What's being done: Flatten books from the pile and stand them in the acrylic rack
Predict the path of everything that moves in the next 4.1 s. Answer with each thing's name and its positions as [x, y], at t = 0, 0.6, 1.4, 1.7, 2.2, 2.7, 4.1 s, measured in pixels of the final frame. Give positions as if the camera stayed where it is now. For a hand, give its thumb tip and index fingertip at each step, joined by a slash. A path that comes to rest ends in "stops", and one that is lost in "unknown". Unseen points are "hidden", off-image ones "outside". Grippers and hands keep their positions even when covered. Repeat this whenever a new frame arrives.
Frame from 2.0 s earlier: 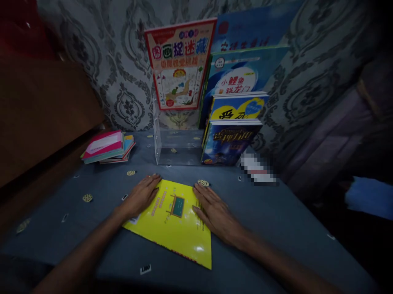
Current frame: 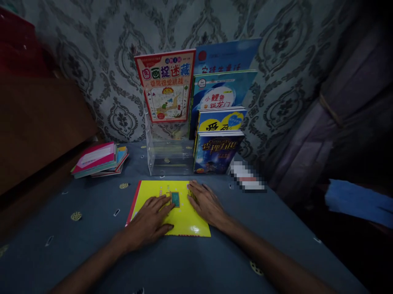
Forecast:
yellow math workbook: [169, 206] [171, 202] [176, 205] [174, 218] [171, 224] [175, 218] [175, 218]
left hand: [171, 226]/[177, 206] [159, 213]/[164, 215] [151, 185]/[148, 182] [155, 199]/[152, 191] [151, 197]/[150, 196] [156, 188]/[161, 183] [198, 203]/[192, 203]
right hand: [190, 197]/[184, 187] [195, 188]/[191, 194] [197, 202]/[188, 200] [195, 217]/[194, 224] [187, 213]/[203, 223] [161, 199]/[160, 188] [207, 183]/[200, 179]

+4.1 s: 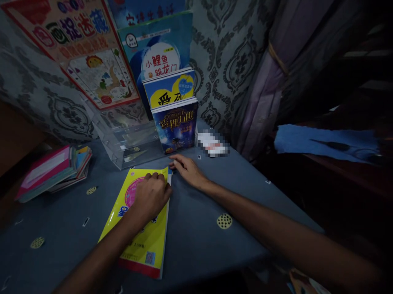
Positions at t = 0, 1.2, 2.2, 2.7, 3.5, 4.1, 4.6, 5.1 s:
left hand: [167, 184]/[163, 185] [142, 187]/[140, 181] [157, 172]/[165, 165] [138, 177]/[146, 169] [142, 177]/[148, 173] [159, 191]/[168, 183] [163, 231]/[179, 222] [157, 270]/[178, 249]
right hand: [174, 161]/[167, 159] [165, 170]/[160, 169] [165, 169]/[161, 164] [164, 170]/[162, 166] [164, 171]/[162, 165] [169, 187]/[162, 181] [180, 228]/[164, 217] [187, 260]/[168, 247]

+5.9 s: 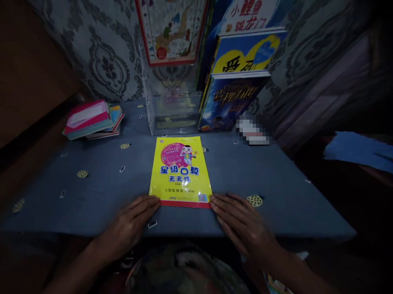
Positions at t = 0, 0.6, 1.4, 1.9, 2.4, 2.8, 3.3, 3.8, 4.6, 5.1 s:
yellow math workbook: [180, 169] [180, 169] [180, 169] [180, 169] [182, 171] [183, 165] [184, 161] [181, 156] [183, 127] hidden
left hand: [143, 215]/[164, 204] [157, 156]/[165, 154] [160, 148]/[164, 144] [162, 146]/[161, 140] unknown
right hand: [221, 216]/[207, 205] [227, 218]/[211, 203] [197, 148]/[196, 139] [198, 151]/[197, 142] [199, 151]/[198, 142] [200, 143]/[196, 141] [207, 139]/[197, 140] [208, 135]/[196, 134] [218, 104]/[204, 111] outside

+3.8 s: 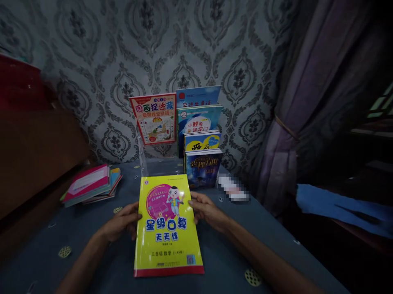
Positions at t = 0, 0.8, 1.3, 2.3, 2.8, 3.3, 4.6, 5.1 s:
yellow math workbook: [166, 222] [162, 202] [147, 122] [149, 103] [149, 106] [149, 105] [151, 109] [152, 110]
left hand: [145, 217]/[151, 204] [144, 206]/[150, 200] [129, 132]/[131, 125] [133, 111]/[132, 107] [134, 114]/[133, 111] [134, 113]/[133, 110] [136, 117]/[135, 115] unknown
right hand: [186, 201]/[179, 198] [182, 185]/[178, 186] [177, 121]/[175, 119] [175, 104]/[171, 101] [174, 106]/[171, 103] [174, 103]/[170, 101] [176, 105]/[172, 99] [177, 93]/[172, 83]

